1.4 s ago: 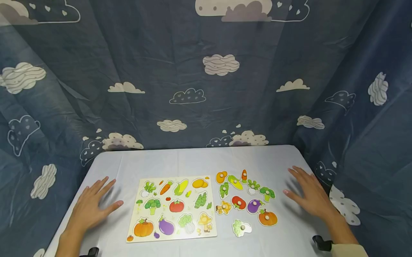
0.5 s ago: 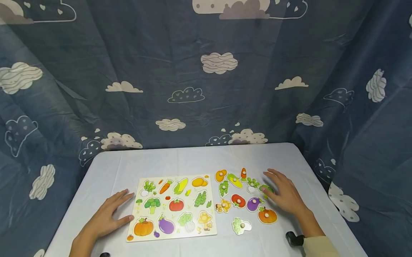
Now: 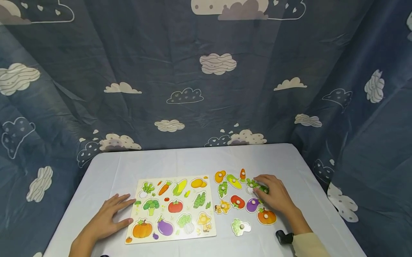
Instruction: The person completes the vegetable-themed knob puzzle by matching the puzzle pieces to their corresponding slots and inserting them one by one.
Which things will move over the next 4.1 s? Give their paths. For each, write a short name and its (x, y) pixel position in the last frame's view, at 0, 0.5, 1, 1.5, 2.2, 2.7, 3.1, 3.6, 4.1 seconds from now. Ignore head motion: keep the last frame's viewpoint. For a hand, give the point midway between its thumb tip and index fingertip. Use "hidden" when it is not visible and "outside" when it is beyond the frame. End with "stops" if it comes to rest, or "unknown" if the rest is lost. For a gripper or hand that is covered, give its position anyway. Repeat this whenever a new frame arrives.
white radish puzzle piece: (251, 186) (251, 186) (250, 186) (244, 181) (209, 178) (178, 187) (162, 189) (147, 192) (145, 192)
right hand: (259, 184) (257, 185) (257, 184) (250, 181) (217, 177) (185, 185) (169, 187) (155, 191) (152, 191)

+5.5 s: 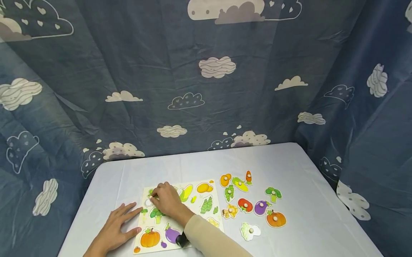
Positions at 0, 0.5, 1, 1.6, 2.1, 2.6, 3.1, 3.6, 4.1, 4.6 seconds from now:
orange carrot puzzle piece: (248, 178) (248, 178) (248, 178) (248, 178) (248, 178) (248, 178) (249, 176) (249, 174) (243, 171) (227, 171)
right hand: (158, 196) (158, 194) (176, 190) (203, 181) (231, 174) (249, 172) (254, 175) (255, 175) (249, 171) (232, 170)

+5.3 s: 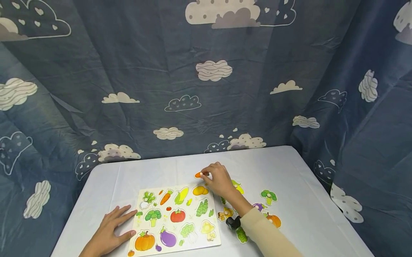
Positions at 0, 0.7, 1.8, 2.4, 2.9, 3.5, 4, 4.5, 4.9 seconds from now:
orange carrot puzzle piece: (201, 175) (179, 184) (165, 196) stops
right hand: (206, 174) (186, 183) (171, 193) (170, 196) (171, 196) (183, 190) (203, 184) (221, 182) (236, 180)

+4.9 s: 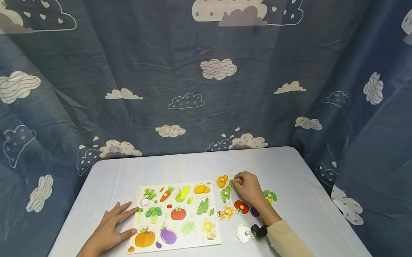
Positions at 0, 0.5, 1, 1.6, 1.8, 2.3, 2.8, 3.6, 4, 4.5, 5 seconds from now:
yellow-green corn puzzle piece: (236, 185) (236, 185) (236, 185) (230, 181) (226, 180) (211, 180) (197, 184) (182, 193) stops
right hand: (238, 180) (242, 186) (242, 184) (238, 179) (233, 178) (218, 178) (204, 182) (190, 190) stops

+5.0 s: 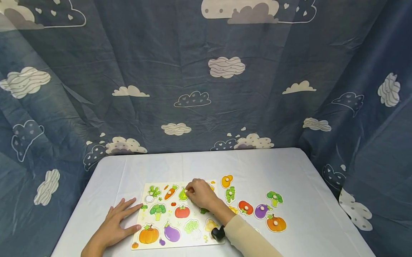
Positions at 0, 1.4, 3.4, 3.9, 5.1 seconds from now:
orange-brown potato puzzle piece: (227, 181) hidden (220, 180) (210, 182) (204, 188)
right hand: (192, 191) (224, 179) (227, 179) (217, 182) (211, 188)

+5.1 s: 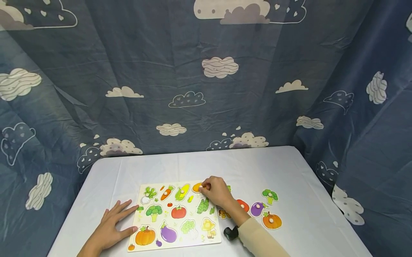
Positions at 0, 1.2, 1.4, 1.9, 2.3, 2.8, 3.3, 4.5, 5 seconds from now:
right hand: (207, 187) (208, 187) (208, 186) (219, 182) (239, 180) (261, 184) (273, 189) (275, 196) (277, 193)

